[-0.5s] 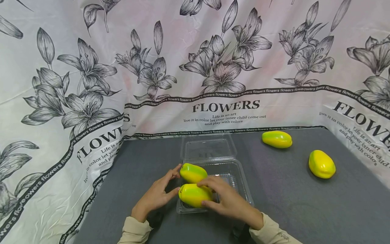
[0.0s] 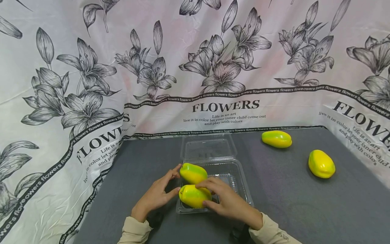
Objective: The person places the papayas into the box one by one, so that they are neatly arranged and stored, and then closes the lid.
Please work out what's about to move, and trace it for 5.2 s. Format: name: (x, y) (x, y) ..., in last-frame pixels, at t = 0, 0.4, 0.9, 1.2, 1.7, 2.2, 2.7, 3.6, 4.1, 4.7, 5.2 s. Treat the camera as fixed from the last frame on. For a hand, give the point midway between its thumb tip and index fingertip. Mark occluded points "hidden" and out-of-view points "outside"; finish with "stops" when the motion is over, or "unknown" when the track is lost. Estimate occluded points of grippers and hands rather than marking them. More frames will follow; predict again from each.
right hand: (203, 195) (203, 195) (207, 191) (213, 187) (228, 174) (235, 166) (240, 161) (264, 148) (270, 146) (276, 138) (277, 137)

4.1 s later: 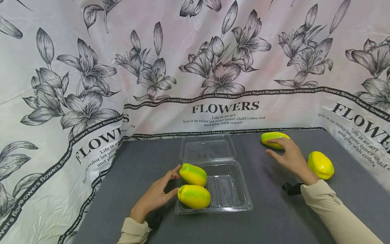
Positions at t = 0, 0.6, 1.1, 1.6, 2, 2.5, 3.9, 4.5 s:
green-striped yellow papaya: (276, 140) (275, 140) (275, 140) (275, 140) (275, 140) (274, 140) (268, 150) (262, 149)
right hand: (270, 147) (275, 139) (277, 139) (277, 136) (276, 137) (275, 138) (274, 146) (268, 146)

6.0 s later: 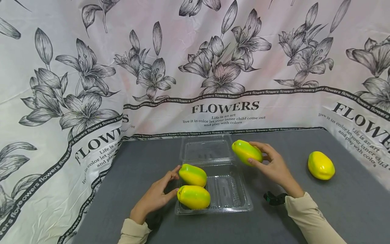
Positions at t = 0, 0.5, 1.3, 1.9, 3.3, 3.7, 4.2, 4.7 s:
green-striped yellow papaya: (247, 152) (243, 154) (235, 158) (229, 164) (220, 173) stops
right hand: (253, 151) (249, 152) (241, 157) (234, 162) (226, 172) stops

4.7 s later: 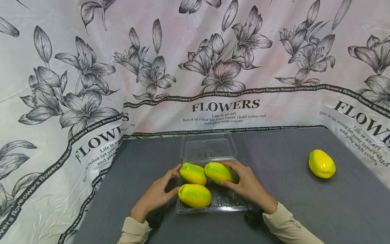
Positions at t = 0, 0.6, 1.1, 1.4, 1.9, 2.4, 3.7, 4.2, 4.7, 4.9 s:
right hand: (225, 172) (225, 173) (225, 173) (225, 172) (231, 165) (235, 161) (276, 143) (296, 143) (319, 147) (321, 150)

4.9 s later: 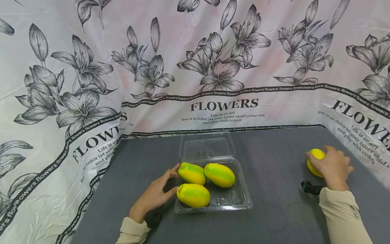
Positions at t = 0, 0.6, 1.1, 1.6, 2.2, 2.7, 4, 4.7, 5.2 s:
large yellow papaya: (319, 163) (318, 162) (313, 159) (301, 155) (285, 151) (274, 151) (245, 158) (228, 178) (222, 186)
right hand: (319, 149) (320, 151) (314, 147) (298, 145) (283, 142) (273, 144) (244, 154) (227, 174) (221, 184)

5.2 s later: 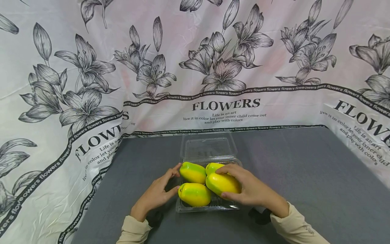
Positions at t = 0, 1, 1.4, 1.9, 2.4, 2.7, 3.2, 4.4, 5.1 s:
right hand: (222, 184) (222, 188) (223, 189) (225, 190) (226, 191) (228, 186) (236, 175) (242, 147) (236, 145)

